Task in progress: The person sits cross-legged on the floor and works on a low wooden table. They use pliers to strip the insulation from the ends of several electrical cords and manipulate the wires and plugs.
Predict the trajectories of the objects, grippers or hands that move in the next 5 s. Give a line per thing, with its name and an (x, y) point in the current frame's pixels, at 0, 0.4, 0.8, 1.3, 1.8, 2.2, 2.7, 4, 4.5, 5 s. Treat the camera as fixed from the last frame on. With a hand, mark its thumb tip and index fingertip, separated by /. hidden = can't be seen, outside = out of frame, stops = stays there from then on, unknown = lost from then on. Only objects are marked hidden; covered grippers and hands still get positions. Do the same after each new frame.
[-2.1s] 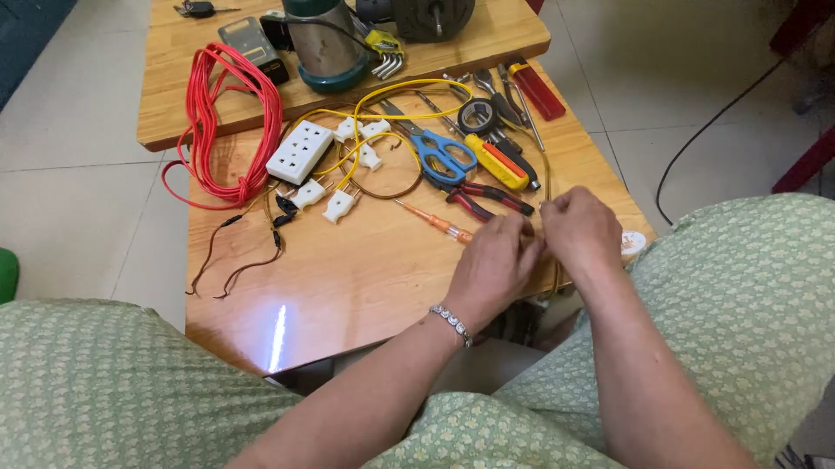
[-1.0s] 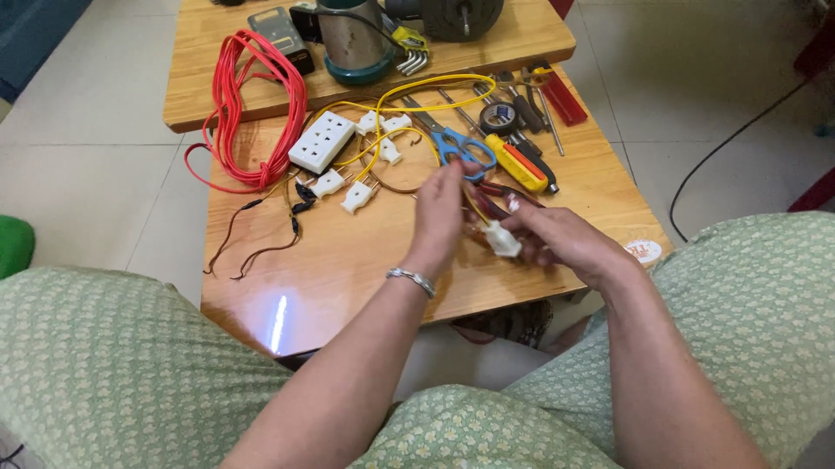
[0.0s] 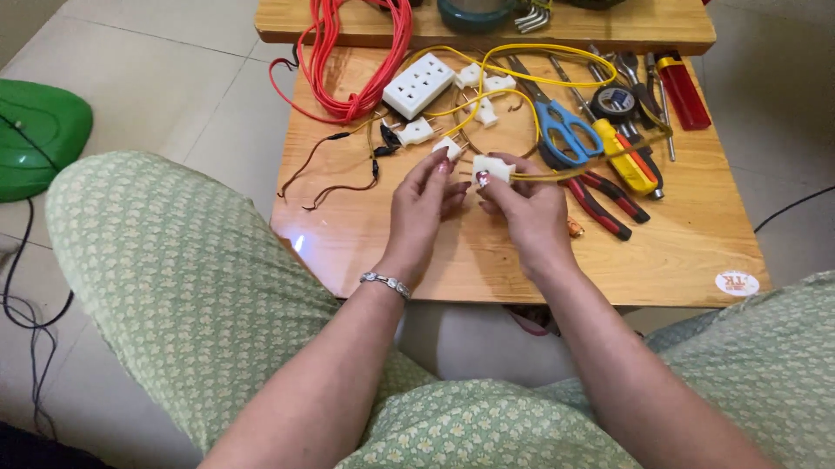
brown cord with white plug: (492, 171) (476, 167) (468, 169) (464, 176) (458, 174) (458, 176) (458, 180) (548, 171) (526, 192) (523, 220)
orange tester screwdriver: (570, 225) (570, 225) (570, 225) (570, 225) (570, 225) (570, 225) (570, 225) (570, 225) (519, 214) (494, 235)
left hand: (441, 167)/(446, 151) (444, 169)/(451, 159) (453, 165)/(453, 152) (453, 170)/(450, 159) (454, 169)/(451, 160) (451, 168)/(455, 164) (441, 162)/(446, 159) (471, 187)/(468, 166) (478, 201)/(484, 181) (521, 237)/(511, 196)
right hand: (481, 182)/(493, 158) (491, 173)/(492, 178) (480, 183)/(481, 181) (478, 186)/(475, 186) (480, 189)/(463, 203) (500, 188)/(486, 189) (508, 187)/(492, 188) (551, 192)/(568, 177) (545, 186)/(560, 178) (577, 188)/(587, 177)

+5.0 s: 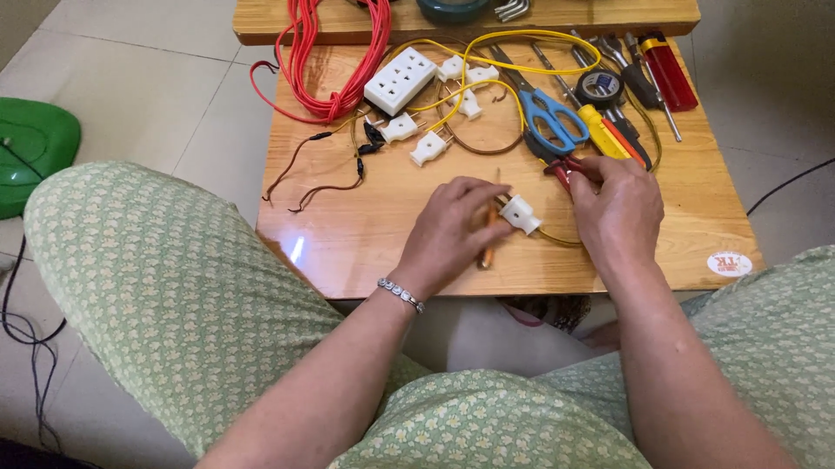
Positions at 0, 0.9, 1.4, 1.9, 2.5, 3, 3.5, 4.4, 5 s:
brown cord with white plug: (519, 214) (522, 178) (517, 199) (517, 199) (519, 201) (519, 202) (518, 202) (524, 215) (525, 214)
orange tester screwdriver: (491, 229) (454, 193) stops
short brown wire with black tape: (294, 156) (294, 156) (294, 156) hidden hidden hidden hidden (395, 164) (397, 163)
short brown wire with black tape: (339, 188) (339, 188) (339, 188) (397, 157) (383, 193) (409, 185) (435, 177) (446, 191) (446, 191)
left hand: (518, 230)/(507, 189) (448, 182)/(440, 165) (387, 172)/(341, 118) (406, 168)/(402, 159) (349, 141)/(344, 116) (472, 187)/(485, 168) (454, 177)/(429, 139) (445, 181)/(445, 167) (441, 181)/(441, 168)
right hand: (574, 179)/(583, 168) (524, 196)/(537, 146) (540, 184)/(542, 156) (536, 187)/(540, 173) (534, 188)/(533, 177) (536, 190)/(533, 182) (536, 189)/(534, 182) (566, 198)/(596, 166) (565, 189)/(592, 160)

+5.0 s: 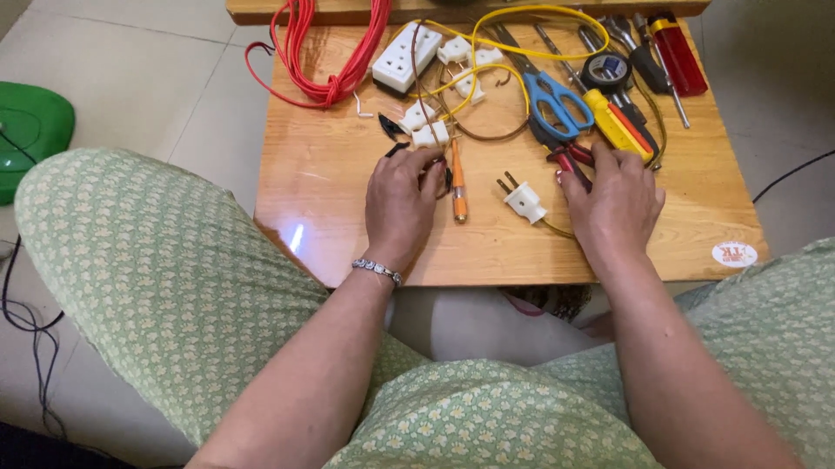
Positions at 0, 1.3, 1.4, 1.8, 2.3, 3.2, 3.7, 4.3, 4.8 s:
brown cord with white plug: (526, 202) (524, 208) (524, 207) (525, 207) (526, 210) (636, 181) (637, 183) (631, 187) (628, 188)
red and black pliers: (566, 156) (554, 150) (554, 149) (550, 157) (538, 127) (469, 169) (448, 175) (427, 163) (430, 160)
short brown wire with black tape: (395, 150) (393, 149) (392, 148) (392, 149) (394, 150) (408, 145) (417, 142) (413, 139) (414, 134)
left hand: (440, 168)/(441, 155) (434, 165)/(437, 152) (435, 164)/(438, 152) (448, 174)/(440, 153) (442, 160)/(437, 153) (429, 152)/(432, 145) (421, 145)/(420, 135) (422, 141)/(416, 141) (418, 137)/(418, 136)
right hand: (567, 177)/(596, 147) (583, 200)/(575, 147) (581, 203)/(572, 148) (566, 196)/(567, 151) (541, 159)/(553, 128) (480, 189)/(475, 181) (460, 201)/(453, 198) (451, 194)/(444, 193) (445, 196)/(439, 187)

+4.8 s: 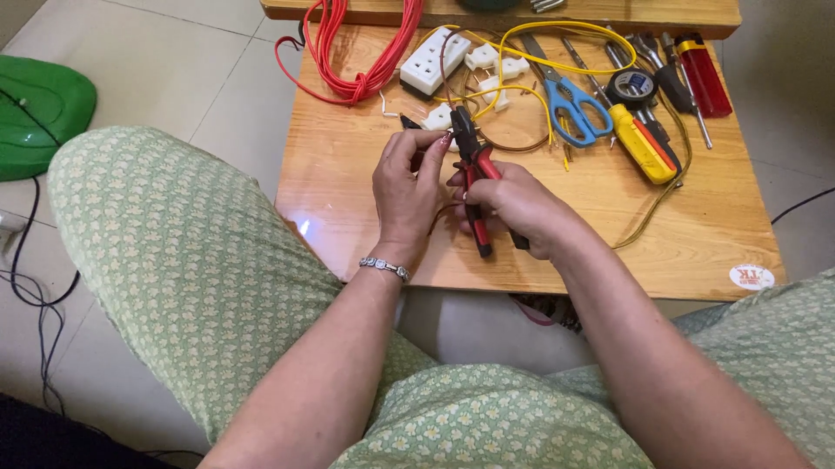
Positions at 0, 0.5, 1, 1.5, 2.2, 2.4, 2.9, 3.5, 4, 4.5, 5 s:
red and black pliers: (476, 163) (475, 160) (476, 160) (486, 173) (497, 191) (494, 188) (505, 186) (496, 171) stops
short brown wire with black tape: (444, 135) (444, 134) (445, 134) (421, 151) (384, 179) stops
short brown wire with black tape: (442, 211) (442, 211) (442, 211) (442, 211) (438, 224) (437, 227) (435, 236) (459, 135) (461, 135) (464, 144) (464, 149)
left hand: (445, 139)/(445, 137) (443, 137)/(446, 134) (441, 136)/(444, 133) (417, 164)/(416, 124) (476, 165)/(474, 164) (470, 162)/(468, 163) (455, 166)/(456, 119) (455, 143)/(458, 134) (460, 142)/(460, 137) (465, 146)/(465, 142) (463, 146)/(465, 142)
right hand: (468, 199)/(461, 190) (451, 178)/(454, 182) (452, 162)/(455, 186) (473, 167)/(458, 186) (490, 183)/(470, 203) (490, 186)/(463, 201) (504, 179)/(473, 189) (486, 184)/(489, 197) (482, 181)/(485, 198) (477, 176)/(481, 197) (469, 182)/(470, 197)

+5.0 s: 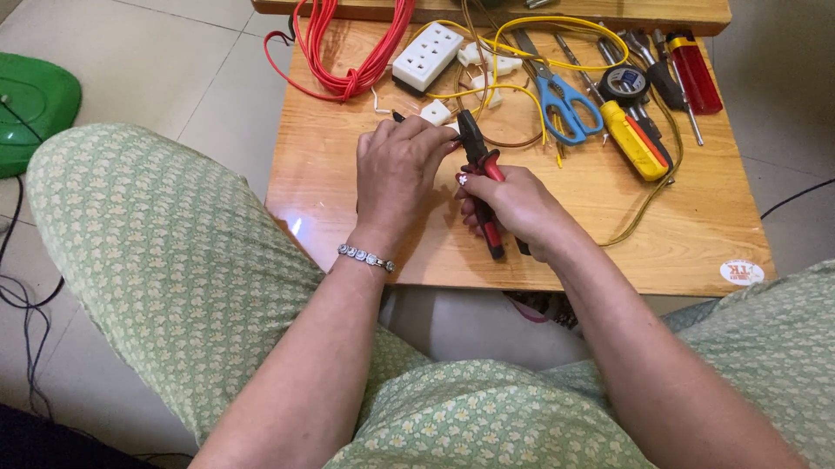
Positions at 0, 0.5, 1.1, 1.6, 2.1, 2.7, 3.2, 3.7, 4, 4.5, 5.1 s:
brown cord with white plug: (648, 199) (648, 200) (649, 200) (542, 218) (542, 218) (542, 218) (542, 218) (542, 218) (544, 222) stops
red and black pliers: (483, 164) (482, 173) (480, 174) (484, 174) (539, 153) (594, 174) (594, 184) stops
short brown wire with black tape: (454, 146) (453, 149) (449, 154) (416, 148) (389, 143) (396, 144) (364, 158) stops
left hand: (455, 143)/(457, 140) (453, 151)/(455, 149) (447, 153)/(451, 152) (405, 140)/(405, 138) (398, 153)/(384, 147) (375, 154)/(381, 133) (428, 163)/(444, 118) (434, 168)/(459, 136) (469, 164)/(491, 150) (497, 175)/(520, 151) (492, 160)/(485, 155)
right hand: (461, 180)/(462, 195) (461, 184)/(464, 205) (455, 179)/(454, 201) (457, 180)/(457, 203) (499, 154)/(489, 170) (577, 212)/(592, 165) (580, 166)/(575, 157) (573, 174)/(566, 165) (564, 161)/(561, 155) (519, 172)/(517, 148) (553, 194)/(531, 181)

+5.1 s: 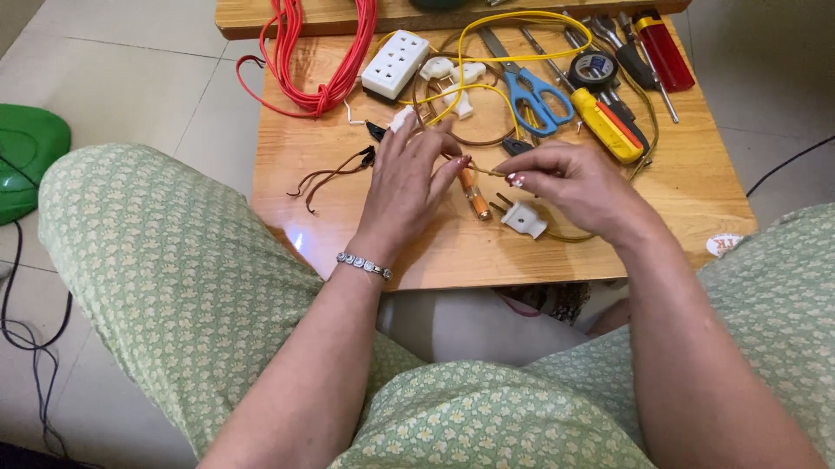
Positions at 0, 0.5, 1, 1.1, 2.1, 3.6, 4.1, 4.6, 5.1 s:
brown cord with white plug: (523, 219) (526, 218) (527, 217) (527, 218) (529, 218) (627, 190) (653, 185) stops
red and black pliers: (528, 150) (528, 150) (528, 150) (528, 150) (546, 162) (485, 187) (526, 145) (494, 198) (509, 162)
orange tester screwdriver: (474, 193) (474, 193) (474, 193) (474, 193) (474, 193) (474, 193) (474, 150) (481, 159) (481, 159)
left hand: (465, 157)/(459, 154) (488, 174)/(479, 159) (469, 169)/(474, 156) (474, 172)/(471, 163) (464, 165)/(469, 149) (432, 147)/(433, 131) (444, 153)/(446, 142) (439, 151)/(444, 139) (440, 142)/(442, 130)
right hand: (527, 186)/(505, 174) (551, 140)/(549, 116) (530, 154)/(532, 130) (529, 150)/(532, 129) (552, 189)/(584, 173) (485, 219)/(464, 192) (527, 171)/(505, 148) (509, 233)/(484, 213) (507, 194)/(494, 177)

